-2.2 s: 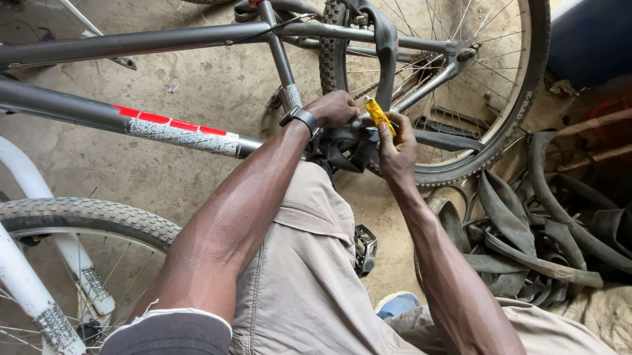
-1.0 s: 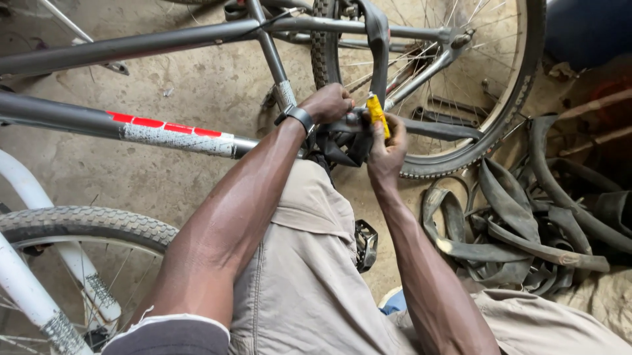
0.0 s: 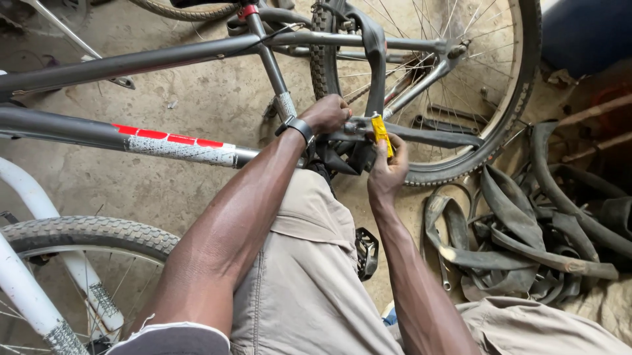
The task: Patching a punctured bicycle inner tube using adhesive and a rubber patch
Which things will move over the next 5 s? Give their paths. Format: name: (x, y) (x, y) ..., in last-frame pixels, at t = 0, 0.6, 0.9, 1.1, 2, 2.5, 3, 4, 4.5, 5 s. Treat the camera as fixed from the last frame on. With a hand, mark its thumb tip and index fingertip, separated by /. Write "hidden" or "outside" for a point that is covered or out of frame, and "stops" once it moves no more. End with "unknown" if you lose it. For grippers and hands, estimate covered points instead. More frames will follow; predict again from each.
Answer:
yellow glue tube: (381, 135) (375, 125) (386, 133) (380, 136) (455, 100) outside hidden hidden hidden hidden
dark rubber inner tube: (363, 129) (359, 129) (365, 126) (358, 123) (380, 116) stops
left hand: (351, 114)/(352, 123) (351, 114)/(352, 121) (350, 113)/(350, 120) (349, 112)/(348, 118) (481, 103)/(482, 84) outside unknown
right hand: (381, 137)/(384, 129) (377, 130)/(380, 122) (387, 141)/(389, 134) (385, 145)/(387, 139) (453, 117)/(443, 109) outside unknown

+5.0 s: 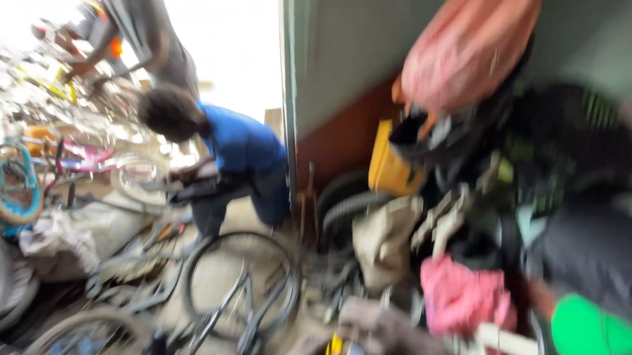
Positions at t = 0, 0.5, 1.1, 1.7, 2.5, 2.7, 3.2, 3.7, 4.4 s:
yellow glue tube: (335, 345) (361, 335) (393, 321) (373, 327) (396, 346) (407, 353) outside outside (323, 312)
left hand: (339, 346)/(333, 334) (372, 343)/(372, 327) (402, 332)/(403, 322) (373, 339)/(375, 334) (385, 354)/outside outside outside (385, 328)/(386, 348) (315, 292)/(319, 297)
right hand: (339, 328)/(343, 324) (378, 331)/(393, 338) (403, 319)/(417, 330) (394, 319)/(400, 346) unknown

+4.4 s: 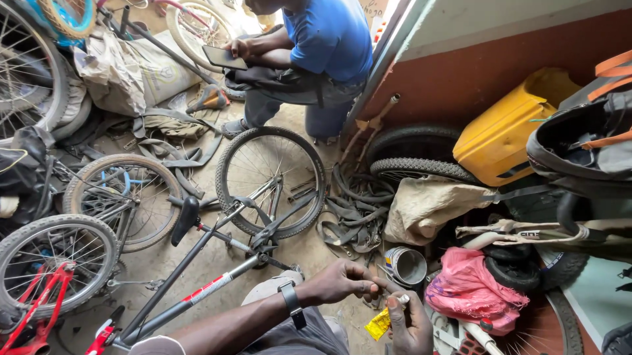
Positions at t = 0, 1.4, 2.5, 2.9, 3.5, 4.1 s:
yellow glue tube: (383, 319) (391, 324) outside outside outside hidden
left hand: (377, 288)/(378, 292) (334, 203)/(326, 173) outside outside outside (455, 338)/(453, 316)
right hand: (392, 298)/(387, 306) (400, 305)/(396, 312) outside outside outside (459, 297)/(452, 288)

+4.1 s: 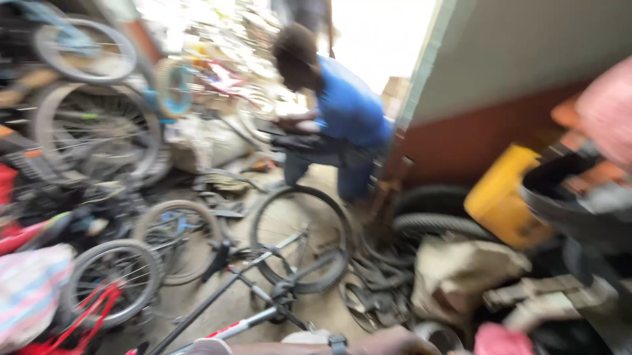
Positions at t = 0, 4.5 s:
left hand: (417, 354)/(424, 341) (346, 232)/(311, 195)

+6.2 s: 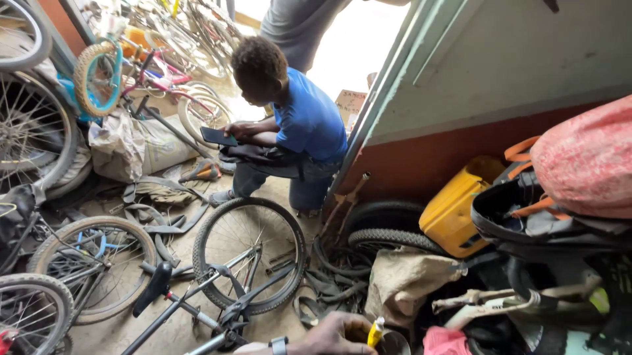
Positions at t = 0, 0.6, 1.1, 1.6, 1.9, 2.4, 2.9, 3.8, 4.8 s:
yellow glue tube: (375, 333) (370, 347) outside outside outside outside outside outside outside
left hand: (374, 354)/(377, 341) (369, 351)/(376, 341) outside outside outside outside outside outside outside

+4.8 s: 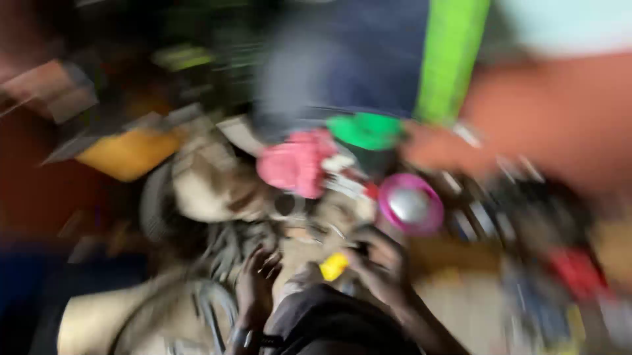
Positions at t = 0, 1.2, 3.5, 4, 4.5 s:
yellow glue tube: (336, 264) outside outside outside outside
left hand: (258, 256)/(261, 245) (535, 333)/(527, 343) unknown
right hand: (345, 251)/(346, 246) outside outside outside outside

